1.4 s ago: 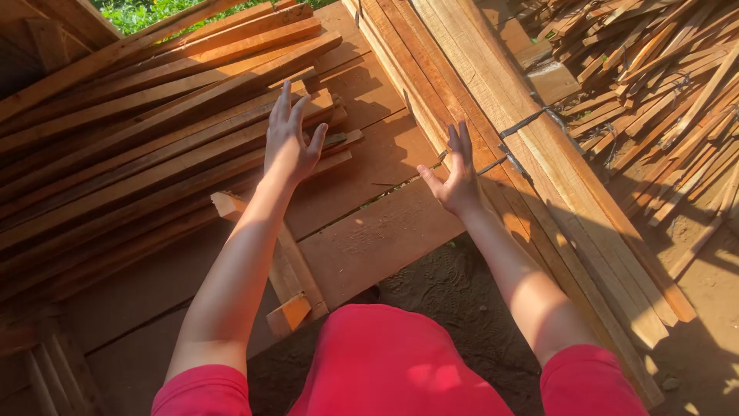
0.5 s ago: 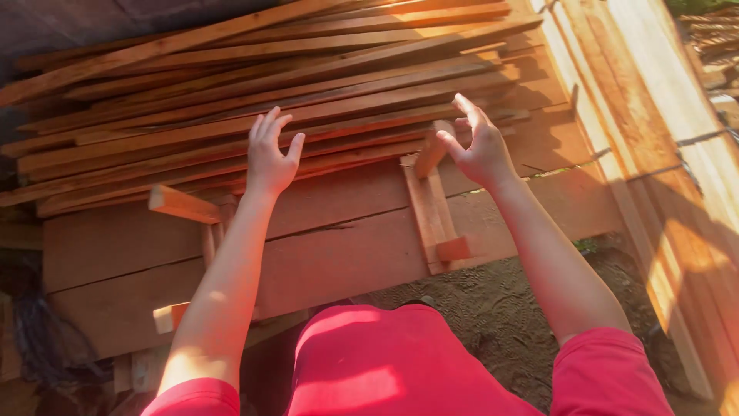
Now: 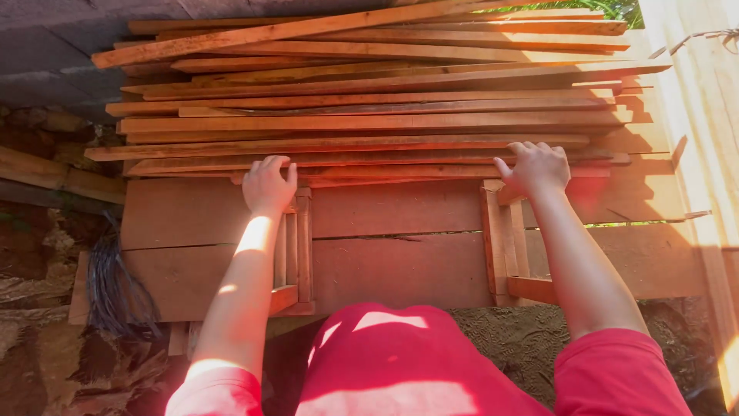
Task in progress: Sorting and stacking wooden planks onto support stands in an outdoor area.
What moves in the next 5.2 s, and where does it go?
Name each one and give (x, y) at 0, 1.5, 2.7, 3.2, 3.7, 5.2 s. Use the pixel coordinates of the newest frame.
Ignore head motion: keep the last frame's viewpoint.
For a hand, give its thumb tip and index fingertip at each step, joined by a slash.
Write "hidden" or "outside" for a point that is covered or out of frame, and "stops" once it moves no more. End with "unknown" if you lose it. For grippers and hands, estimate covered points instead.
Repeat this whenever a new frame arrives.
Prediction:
light orange wooden plank: (375, 121) (380, 146) (403, 217) (397, 230) (388, 243) (381, 299)
left hand: (294, 167)/(288, 162) (344, 163)/(330, 132) (358, 233)/(358, 214) (358, 238)/(359, 223) (365, 246)/(361, 234) (363, 311)/(350, 297)
right hand: (501, 161)/(513, 148) (427, 167)/(440, 126) (450, 230)/(458, 209) (430, 238)/(434, 223) (407, 241)/(411, 232) (397, 309)/(414, 295)

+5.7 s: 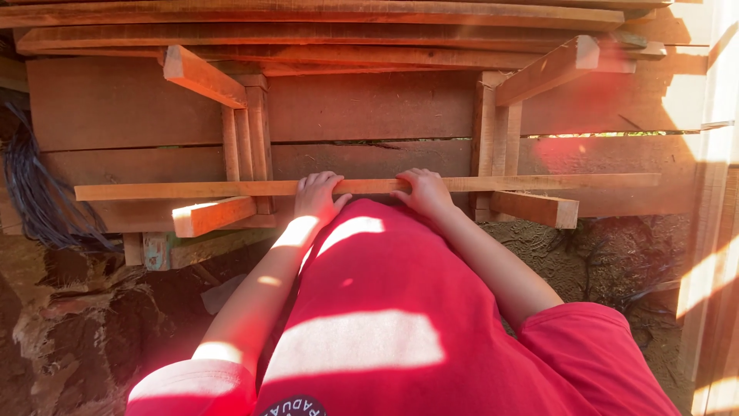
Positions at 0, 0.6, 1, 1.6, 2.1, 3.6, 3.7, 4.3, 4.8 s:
brown wooden plank with dark edge: (303, 10) (303, 10) (303, 10) (303, 10) (303, 10) (402, 86) (396, 90) (388, 118) (375, 125)
left hand: (348, 198)/(342, 179) (347, 195)/(337, 181) (349, 197)/(337, 186) (348, 188)/(340, 181) (337, 134)/(329, 130) (334, 96)/(334, 85) (331, 102)/(333, 91) (348, 131)/(350, 119) (345, 130)/(339, 119)
right hand: (394, 195)/(398, 178) (394, 194)/(408, 183) (397, 193)/(407, 180) (399, 190)/(407, 179) (405, 143)/(413, 128) (460, 97)/(483, 96) (451, 102)/(470, 97) (429, 131)/(434, 126) (400, 123)/(411, 116)

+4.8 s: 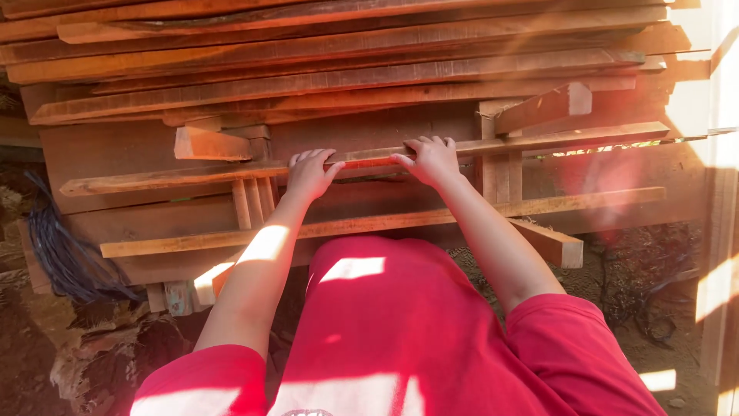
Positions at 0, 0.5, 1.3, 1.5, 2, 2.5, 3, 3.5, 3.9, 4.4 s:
brown wooden plank with dark edge: (369, 158) (370, 194) (368, 212) (369, 212) (374, 202) (375, 212) (372, 207) (375, 205) (375, 215) (377, 213)
left hand: (340, 164)/(334, 152) (355, 219)/(333, 185) (345, 231)/(333, 204) (345, 237)/(332, 199) (349, 239)/(327, 196) (346, 236)/(330, 209) (345, 234)/(329, 198) (346, 237)/(329, 199) (344, 233)/(331, 210) (346, 232)/(334, 206)
right hand: (395, 156)/(405, 145) (398, 197)/(406, 181) (382, 215)/(388, 200) (383, 219)/(391, 203) (382, 211)/(397, 197) (381, 217)/(388, 204) (383, 214)/(394, 198) (379, 207)/(388, 193) (377, 223)/(395, 214) (377, 227)/(400, 212)

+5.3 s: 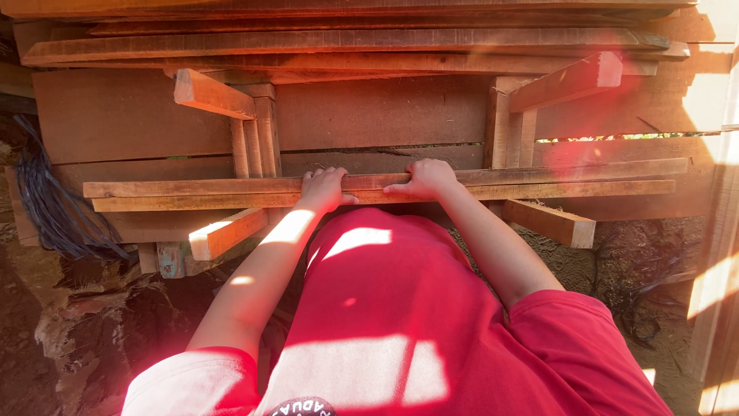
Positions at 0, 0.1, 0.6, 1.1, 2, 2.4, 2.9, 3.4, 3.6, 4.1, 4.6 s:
saw-marked plank with tapered end: (345, 40) (345, 40) (345, 40) (345, 40) (367, 60) (382, 23) (395, 128) (390, 130) (387, 125) (390, 130) (380, 172)
left hand: (355, 201)/(345, 175) (354, 199)/(346, 174) (356, 201)/(346, 177) (336, 111)/(322, 89) (303, 80)/(293, 55) (311, 49)/(301, 20) (341, 145)/(338, 137) (350, 151)/(347, 129) (347, 143)/(348, 123) (368, 155)/(337, 111) (358, 197)/(340, 163)
right hand: (387, 192)/(411, 183) (387, 191)/(412, 183) (389, 192)/(412, 184) (415, 106)/(427, 84) (433, 71)/(442, 50) (415, 46)/(442, 5) (429, 140)/(446, 127) (417, 146)/(430, 126) (409, 140)/(415, 121) (395, 137)/(404, 126) (391, 175)/(399, 163)

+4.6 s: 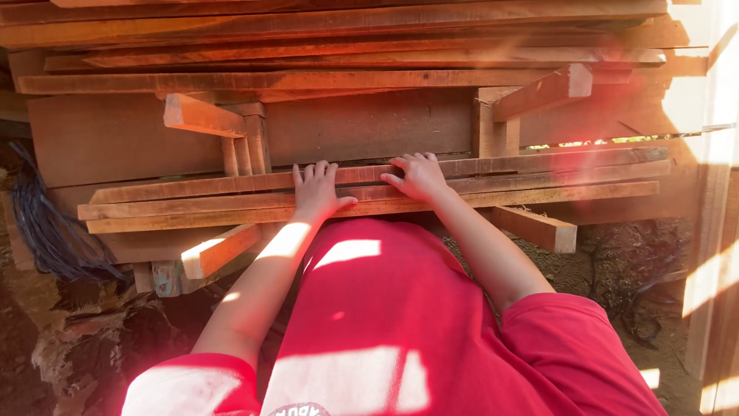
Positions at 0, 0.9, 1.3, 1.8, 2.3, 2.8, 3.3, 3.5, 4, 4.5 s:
saw-marked plank with tapered end: (372, 173) (376, 161) (373, 171) (375, 181) (376, 180) (374, 178) (373, 177) (373, 182) (370, 203) (375, 204)
left hand: (352, 200)/(334, 166) (359, 222)/(335, 174) (361, 224)/(338, 175) (362, 223)/(340, 173) (361, 221)/(338, 173) (352, 199)/(335, 175) (349, 195)/(333, 177) (341, 191)/(333, 176) (335, 220)/(335, 197) (330, 217)/(334, 198)
right hand: (384, 177)/(391, 165) (392, 171)/(399, 157) (373, 170)/(382, 151) (367, 184)/(378, 174) (367, 187)/(397, 177) (372, 197)/(398, 176) (375, 193)/(396, 172) (378, 193)/(395, 168) (389, 215)/(389, 194) (396, 211)/(396, 196)

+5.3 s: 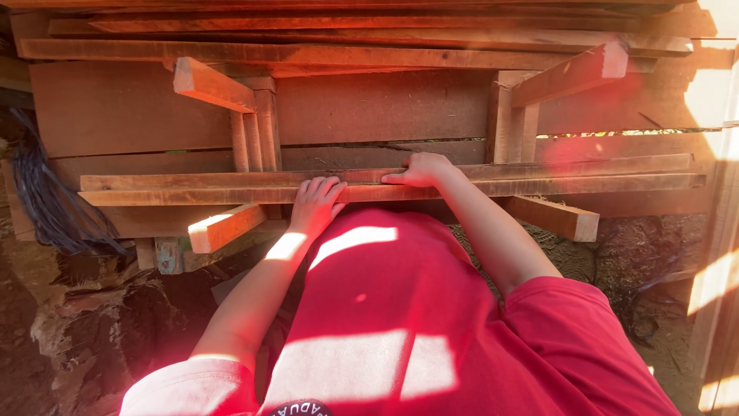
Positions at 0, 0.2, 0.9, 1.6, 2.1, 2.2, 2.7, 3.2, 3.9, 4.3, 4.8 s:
long orange wooden plank: hidden hidden hidden hidden outside outside outside outside (392, 109) (389, 118) (387, 135)
left hand: (343, 203)/(345, 184) (341, 202)/(344, 183) (352, 185)/(341, 165) (357, 165)/(345, 163) outside outside outside outside (354, 122)/(352, 106) (359, 127)/(360, 110) (360, 135)/(354, 128)
right hand: (385, 180)/(406, 179) (382, 182)/(404, 179) (389, 181)/(408, 178) (407, 147)/(418, 151) outside outside outside (418, 9)/outside (421, 125)/(433, 111) (413, 129)/(421, 115) (399, 130)/(404, 126)

